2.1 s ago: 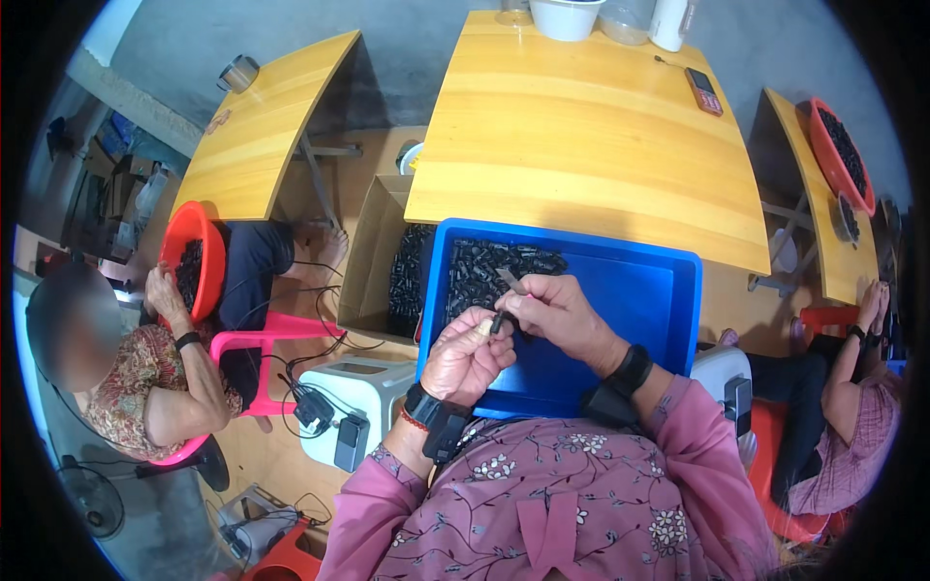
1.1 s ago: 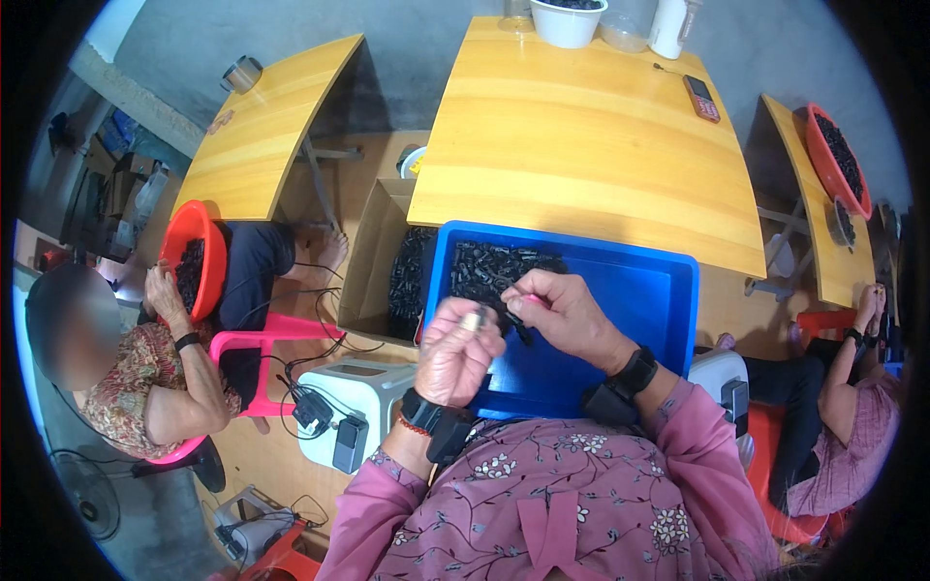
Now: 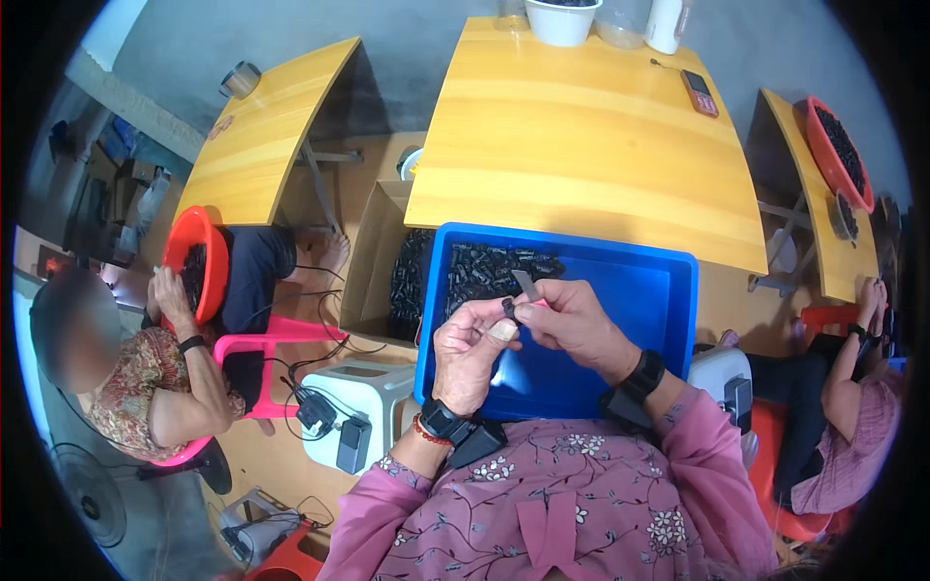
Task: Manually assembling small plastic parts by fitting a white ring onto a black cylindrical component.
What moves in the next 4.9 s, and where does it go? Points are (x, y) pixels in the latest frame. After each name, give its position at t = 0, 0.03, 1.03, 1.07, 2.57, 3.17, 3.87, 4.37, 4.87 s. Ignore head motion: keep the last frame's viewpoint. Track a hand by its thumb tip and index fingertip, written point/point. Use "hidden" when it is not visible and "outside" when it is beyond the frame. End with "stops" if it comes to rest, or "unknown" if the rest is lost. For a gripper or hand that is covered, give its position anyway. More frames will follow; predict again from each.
pink-handled knife: (536, 299) (534, 300) (536, 297) (535, 297) (534, 302) (534, 297) (500, 323) stops
left hand: (511, 324)/(509, 306) (508, 323)/(507, 306) (492, 322)/(500, 317) (492, 322)/(500, 317) (493, 321)/(496, 312) (485, 325)/(491, 314) (482, 330)/(482, 311) stops
right hand: (520, 311)/(522, 319) (519, 311)/(521, 319) (521, 310)/(511, 306) (520, 311)/(509, 307) (512, 316)/(510, 305) (522, 306)/(514, 297) (511, 329)/(503, 318) stops

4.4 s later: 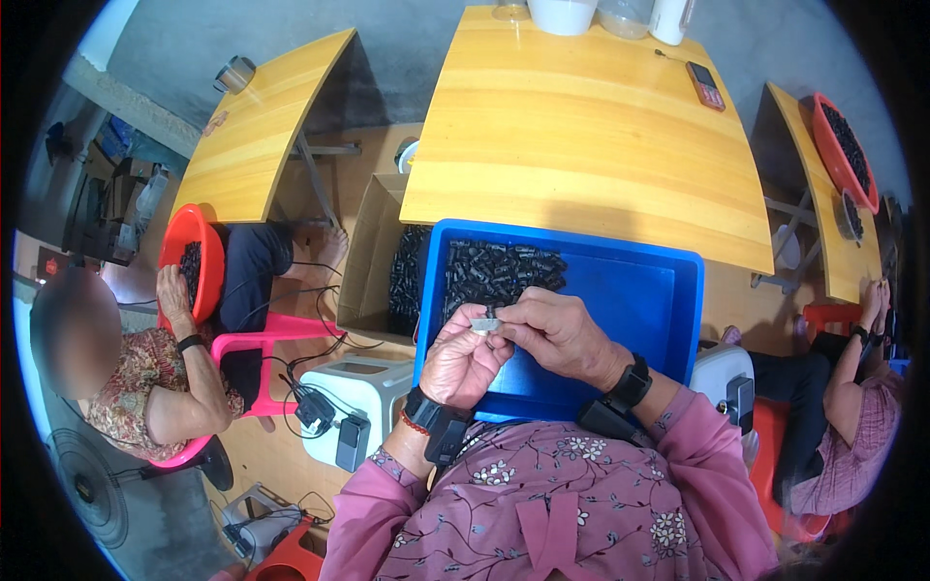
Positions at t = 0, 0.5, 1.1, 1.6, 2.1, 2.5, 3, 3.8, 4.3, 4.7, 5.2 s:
pink-handled knife: (498, 324) (498, 324) (495, 324) (495, 322) (494, 321) (496, 321) (495, 323) (496, 323) (503, 323) (511, 318) (518, 311)

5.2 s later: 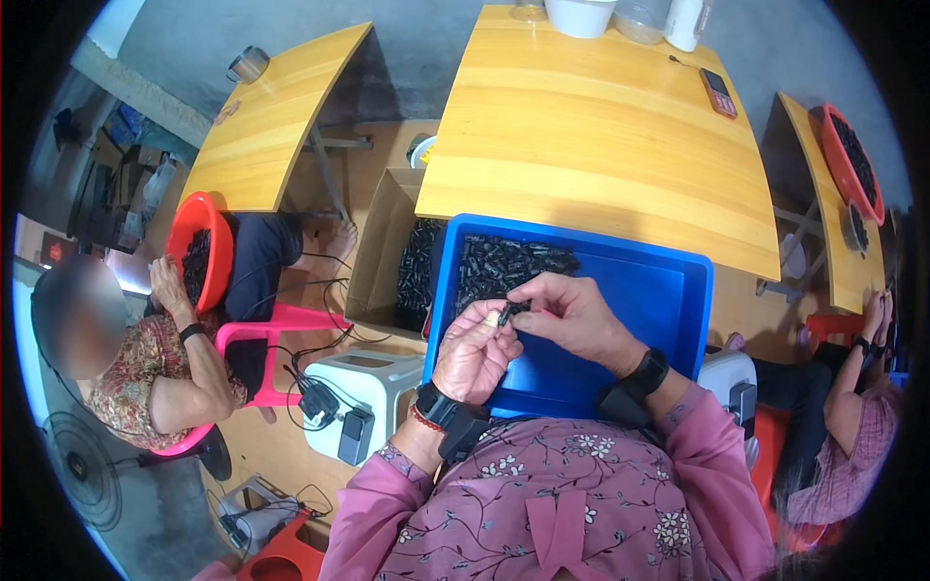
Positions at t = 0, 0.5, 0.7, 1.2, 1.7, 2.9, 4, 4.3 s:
pink-handled knife: (532, 308) (540, 306) (526, 325) (519, 328) (540, 299) (549, 289) (541, 309) (533, 302)
black cylindrical plastic part: (507, 312) (430, 288) hidden hidden hidden hidden hidden hidden
black cylindrical plastic part: hidden hidden hidden hidden (514, 304) (516, 311) (512, 324) (502, 311)
left hand: (492, 315)/(499, 308) (424, 297)/(422, 272) (385, 289)/(378, 263) (390, 279)/(368, 266) (505, 309)/(504, 293) (499, 316)/(507, 312) (498, 318)/(507, 319) (489, 313)/(499, 308)
right hand: (520, 317)/(519, 305) (526, 307)/(528, 309) (523, 331)/(521, 326) (523, 328)/(526, 320) (524, 314)/(516, 312) (531, 301)/(520, 297) (520, 318)/(517, 311) (528, 307)/(519, 294)

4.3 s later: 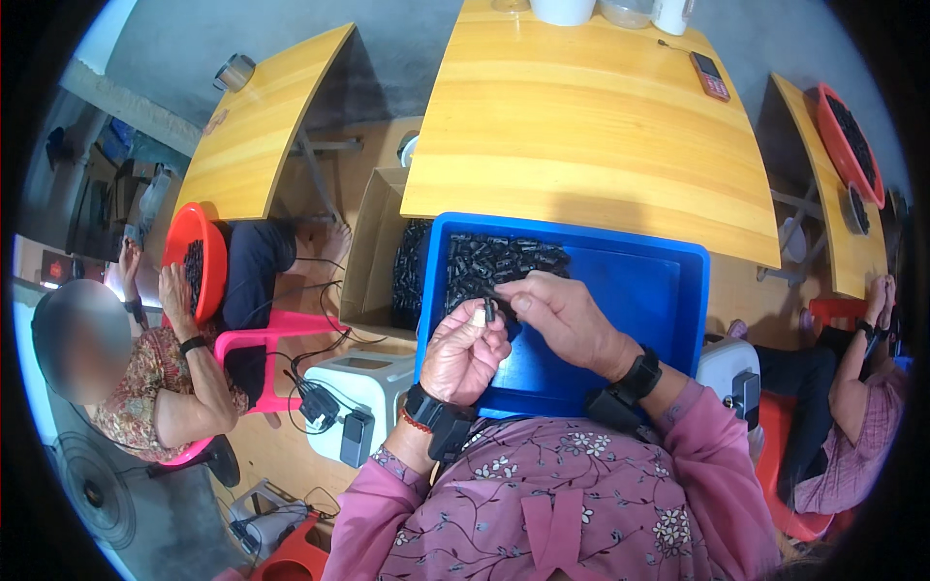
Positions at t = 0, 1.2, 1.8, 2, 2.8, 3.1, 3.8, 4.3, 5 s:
pink-handled knife: (520, 299) (499, 314) (495, 314) (495, 314) (493, 314) (494, 317) (520, 309) (532, 306) (520, 313)
black cylindrical plastic part: (490, 309) (490, 305) (489, 304) (488, 304) (486, 304) (488, 307) (493, 313) (382, 286) hidden
left hand: (476, 313)/(487, 306) (480, 320)/(481, 302) (480, 320)/(478, 307) (480, 320)/(479, 306) (480, 317)/(480, 309) (478, 313)/(480, 308) (484, 315)/(489, 309) (377, 296)/(373, 286) (411, 294)/(393, 279)
right hand: (516, 305)/(506, 292) (511, 320)/(504, 303) (507, 326)/(500, 304) (507, 323)/(499, 304) (506, 327)/(499, 306) (506, 329)/(500, 306) (502, 318)/(499, 304) (523, 304)/(527, 304) (519, 316)/(523, 314)

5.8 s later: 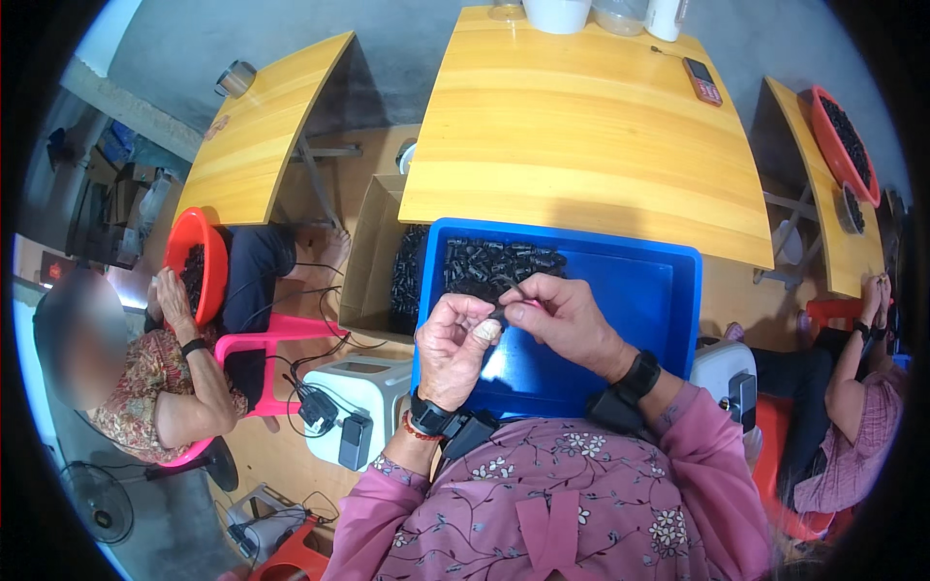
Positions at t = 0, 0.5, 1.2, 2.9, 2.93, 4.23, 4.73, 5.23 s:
pink-handled knife: (526, 299) (525, 299) (527, 292) (530, 293) (530, 292) (496, 322) stops
left hand: (498, 323)/(485, 310) (497, 323)/(484, 310) (499, 320)/(494, 306) (495, 325)/(489, 314) (493, 323)/(490, 312) (476, 325)/(477, 312) stops
right hand: (511, 310)/(508, 304) (515, 312)/(507, 306) (513, 308)/(513, 312) (517, 306)/(510, 300) (517, 304)/(509, 298) (509, 327)/(502, 312) stops

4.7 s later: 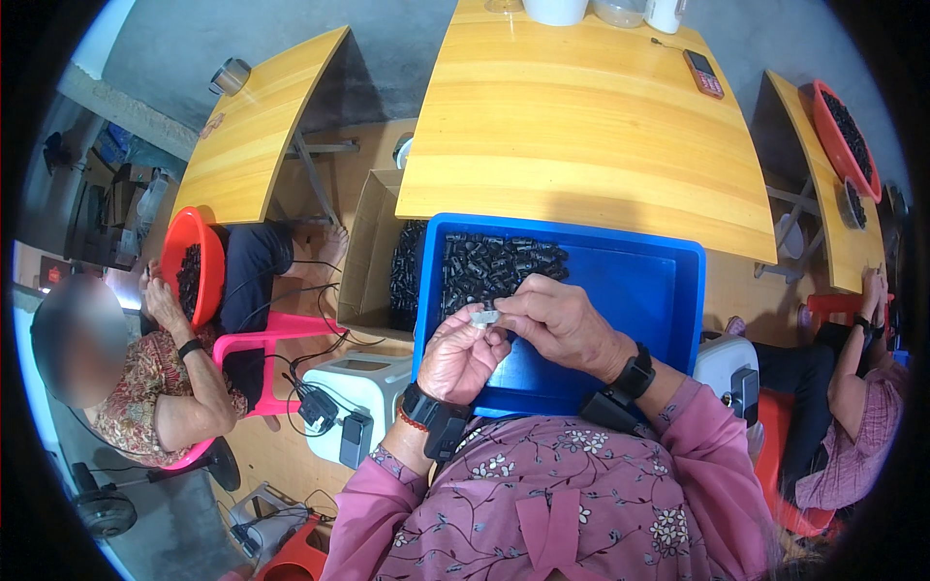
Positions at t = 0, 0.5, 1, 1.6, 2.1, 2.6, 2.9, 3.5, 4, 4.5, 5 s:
pink-handled knife: (498, 317) (496, 320) (497, 316) (499, 310) (521, 313) (521, 314) (526, 308) (528, 298) (526, 303) (502, 303) (491, 312)
black cylindrical plastic part: (488, 306) (486, 308) (487, 306) (488, 317) (357, 273) hidden hidden hidden hidden hidden hidden
black cylindrical plastic part: hidden hidden hidden hidden hidden hidden (502, 311) (501, 307) (501, 316) (484, 307) (485, 301)
left hand: (480, 319)/(482, 308) (477, 319)/(482, 311) (480, 318)/(484, 310) (478, 317)/(481, 309) (362, 287)/(354, 272) (385, 285)/(369, 271) (495, 311)/(494, 313) (489, 311)/(487, 307) (489, 316)/(491, 313) (472, 315)/(479, 290) (477, 321)/(479, 295)
right hand: (511, 324)/(503, 309) (509, 329)/(501, 310) (511, 323)/(503, 303) (510, 320)/(505, 304) (516, 320)/(528, 313) (517, 319)/(525, 311) (510, 320)/(514, 307) (512, 314)/(511, 299) (512, 311)/(504, 299) (509, 311)/(503, 299) (507, 322)/(502, 312)

